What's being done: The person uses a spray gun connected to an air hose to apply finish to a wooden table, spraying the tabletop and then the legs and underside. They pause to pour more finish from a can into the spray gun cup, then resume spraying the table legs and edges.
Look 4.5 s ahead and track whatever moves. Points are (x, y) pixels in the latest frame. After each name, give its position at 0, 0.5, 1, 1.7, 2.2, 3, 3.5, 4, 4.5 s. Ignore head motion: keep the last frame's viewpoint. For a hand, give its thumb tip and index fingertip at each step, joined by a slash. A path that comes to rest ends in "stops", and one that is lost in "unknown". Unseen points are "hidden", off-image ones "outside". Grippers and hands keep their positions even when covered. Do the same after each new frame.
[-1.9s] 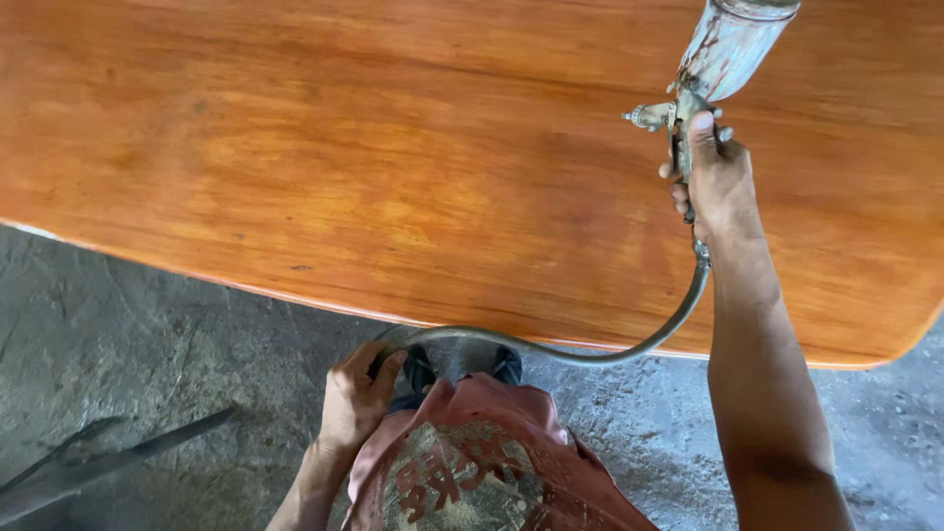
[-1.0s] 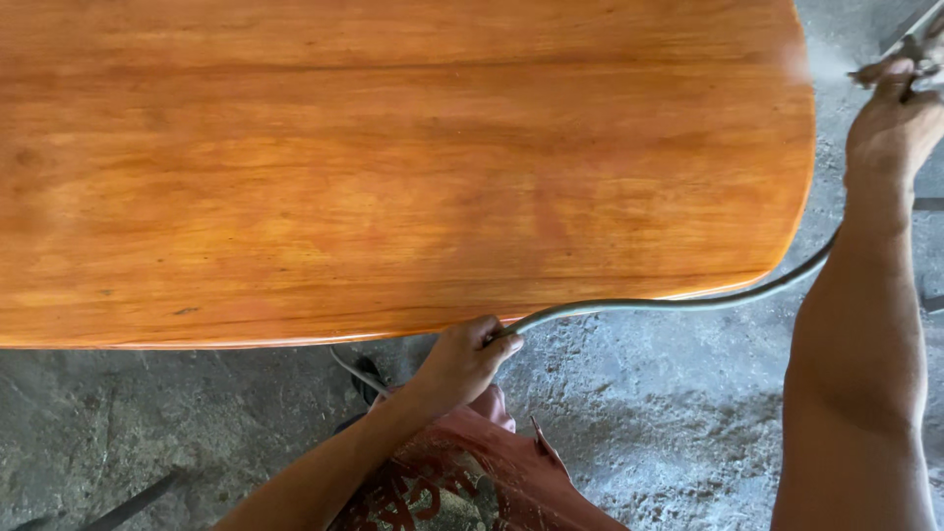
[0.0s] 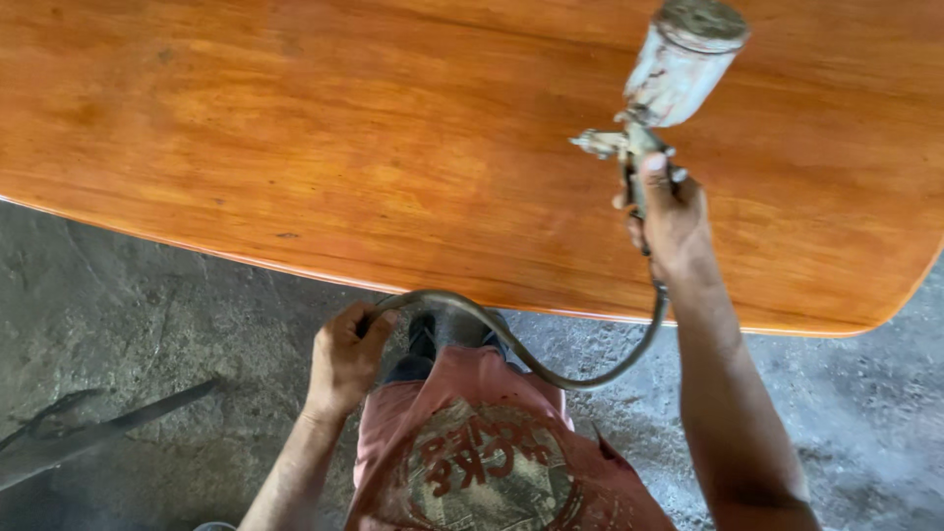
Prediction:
spray gun with cup: (643, 130) (680, 148) (358, 86) (436, 104) (247, 131) (336, 243) (632, 383) (539, 405) (857, 492)
gray air hose: (504, 336) (457, 346) (294, 324) (290, 326) (232, 339) (293, 360) (404, 422) (458, 421) (593, 491)
left hand: (389, 314)/(384, 329) (361, 318)/(353, 327) (220, 305)/(221, 319) (213, 311)/(217, 319) (182, 310)/(189, 320) (234, 320)/(234, 323) (345, 361)/(340, 362) (406, 368)/(396, 363) (519, 413)/(505, 404)
right hand: (658, 157)/(632, 186) (670, 170)/(663, 199) (361, 109)/(377, 147) (428, 122)/(443, 150) (244, 155)/(282, 181) (331, 302)/(359, 298) (587, 405)/(602, 434) (530, 469)/(532, 457) (821, 505)/(805, 514)

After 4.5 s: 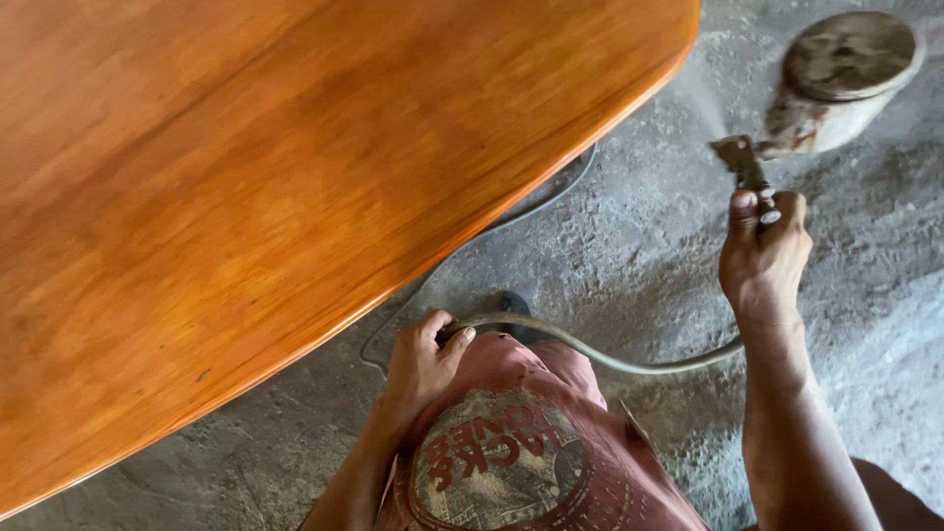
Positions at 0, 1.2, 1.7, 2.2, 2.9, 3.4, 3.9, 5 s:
spray gun with cup: (767, 150) (821, 29) outside outside outside outside outside outside
gray air hose: (568, 339) (583, 260) (691, 167) (635, 84) outside outside outside outside
left hand: (468, 331)/(457, 334) (487, 262)/(475, 263) (595, 175)/(580, 176) (545, 149)/(539, 168) (685, 72)/(678, 82) (819, 59)/(816, 74) outside outside
right hand: (741, 188)/(756, 207) (804, 65)/(799, 98) outside/(862, 6) outside outside outside outside outside

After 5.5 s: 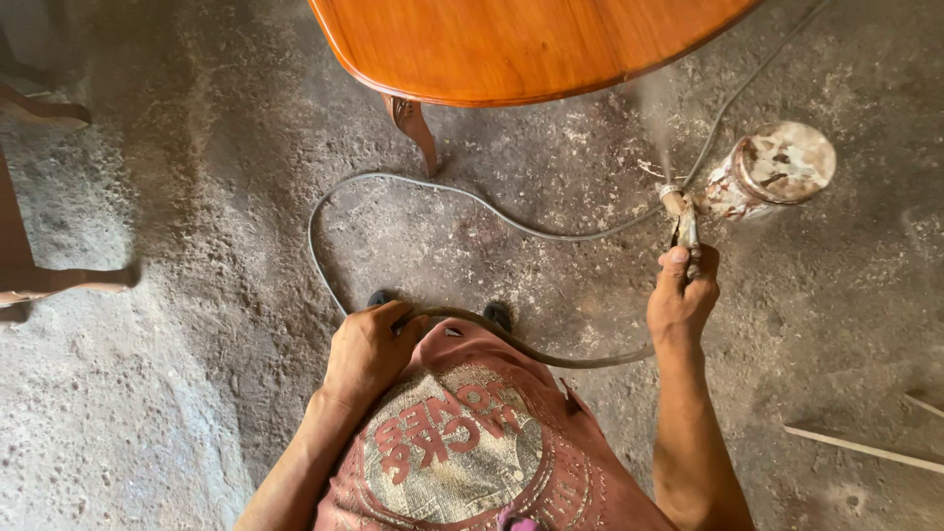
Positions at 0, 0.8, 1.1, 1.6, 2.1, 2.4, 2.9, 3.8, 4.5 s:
spray gun with cup: (699, 207) (734, 180) (648, 162) (652, 113) outside (548, 3) outside (466, 125) (670, 253)
gray air hose: (501, 335) (506, 333) (490, 341) (501, 346) (455, 294) (418, 270) (448, 182) (456, 190) (528, 307)
left hand: (422, 318)/(411, 316) (421, 318)/(415, 314) (406, 321)/(399, 317) (404, 334)/(396, 330) (354, 293)/(353, 290) (331, 260)/(328, 263) (370, 202)/(365, 208) (419, 205)/(408, 188) (471, 294)/(463, 296)
right hand: (680, 248)/(678, 250) (717, 221)/(710, 228) (654, 212)/(636, 221) (653, 155)/(648, 171) (604, 17)/(606, 56) (567, 37)/(564, 67) outside (511, 149)/(506, 133) (649, 281)/(648, 277)

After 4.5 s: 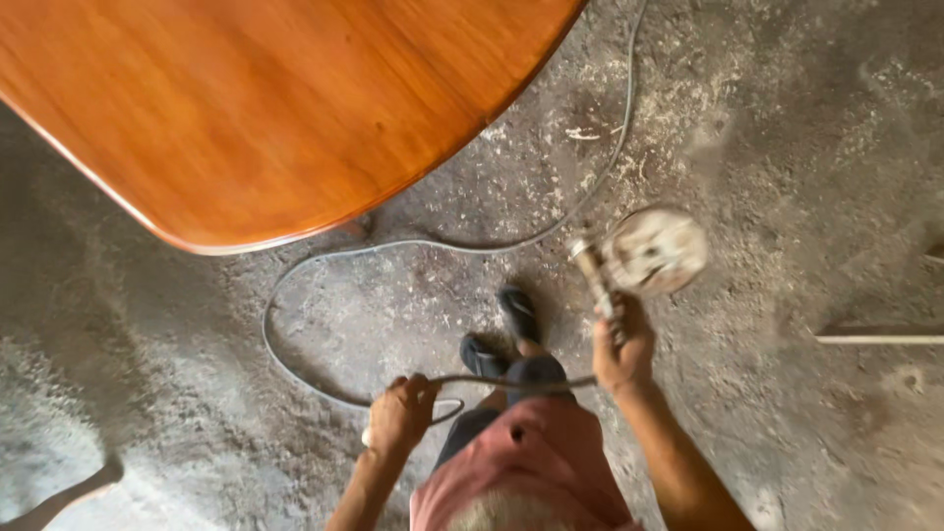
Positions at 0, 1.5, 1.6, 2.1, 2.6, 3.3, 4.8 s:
spray gun with cup: (614, 273) (413, 255) (405, 261) (388, 287) (380, 295) (356, 300) (475, 288)
gray air hose: (494, 382) (425, 309) (427, 310) (412, 324) (415, 323) (411, 322) (468, 329)
left hand: (435, 384)/(429, 386) (409, 293)/(400, 297) (405, 291)/(399, 294) (383, 297)/(374, 301) (394, 291)/(383, 294) (394, 291)/(383, 292) (454, 286)/(440, 282)
right hand: (602, 317)/(602, 302) (451, 296)/(440, 275) (444, 297)/(433, 279) (418, 318)/(411, 296) (407, 329)/(409, 299) (386, 335)/(384, 301) (486, 322)/(477, 267)

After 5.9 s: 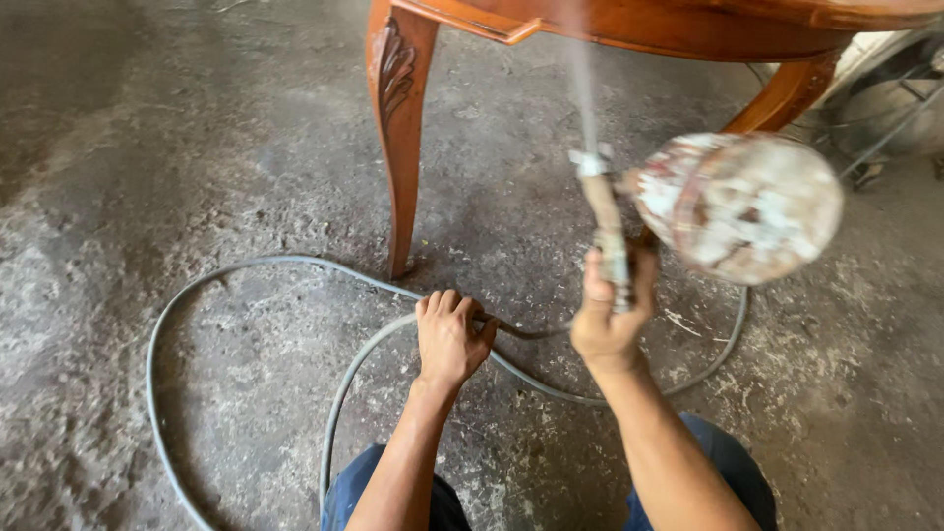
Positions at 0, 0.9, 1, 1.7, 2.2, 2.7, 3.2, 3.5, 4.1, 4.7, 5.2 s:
spray gun with cup: (631, 195) (844, 263) (886, 259) (897, 225) outside outside (910, 236) (940, 211) (793, 284) (757, 193) (664, 231)
gray air hose: (528, 335) (616, 371) (624, 375) (735, 369) (807, 374) (807, 362) (756, 338) (770, 318) (703, 348) (689, 290) (644, 337)
left hand: (496, 320)/(480, 315) (553, 344)/(541, 331) (561, 344)/(548, 330) (636, 344)/(626, 329) (702, 357)/(697, 341) (727, 340)/(707, 328) (716, 300)/(699, 295) (715, 297)/(699, 292) (677, 306)/(675, 310) (647, 281)/(638, 282) (617, 300)/(612, 301)
right hand: (600, 266)/(599, 252) (840, 344)/(812, 293) (888, 319)/(839, 300) outside/(866, 290) outside outside (897, 267)/(886, 279) (943, 256)/(913, 262) (778, 317)/(783, 323) (723, 218)/(770, 217) (644, 247)/(670, 256)

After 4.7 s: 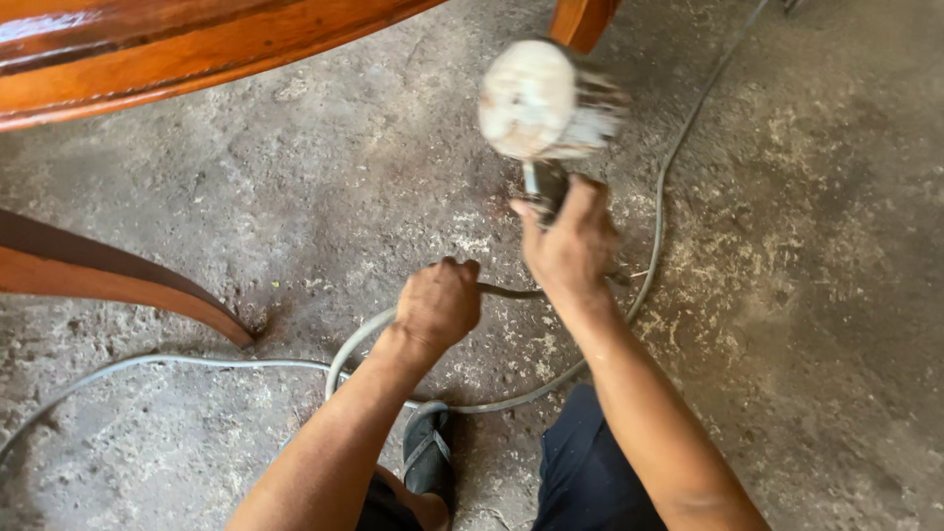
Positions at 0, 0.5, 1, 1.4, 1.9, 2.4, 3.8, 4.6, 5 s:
spray gun with cup: (546, 148) (490, 203) (537, 228) (642, 192) (731, 134) (845, 51) (844, 53) (335, 279) (234, 275)
gray air hose: (509, 294) (494, 348) (513, 363) (538, 342) (548, 311) (585, 305) (567, 291) (356, 420) (317, 461)
left hand: (471, 287)/(466, 287) (451, 313)/(449, 312) (472, 319)/(473, 310) (506, 306)/(481, 296) (489, 294)/(466, 292) (498, 292)/(476, 291) (493, 292)/(476, 289) (274, 409)/(276, 411) (264, 446)/(269, 445)
right hand: (516, 194)/(572, 176) (467, 235)/(510, 228) (520, 252)/(551, 257) (626, 246)/(639, 250) (726, 224)/(701, 199) (874, 119)/(786, 111) (890, 92)/(786, 91) (409, 359)/(383, 347) (300, 339)/(291, 317)

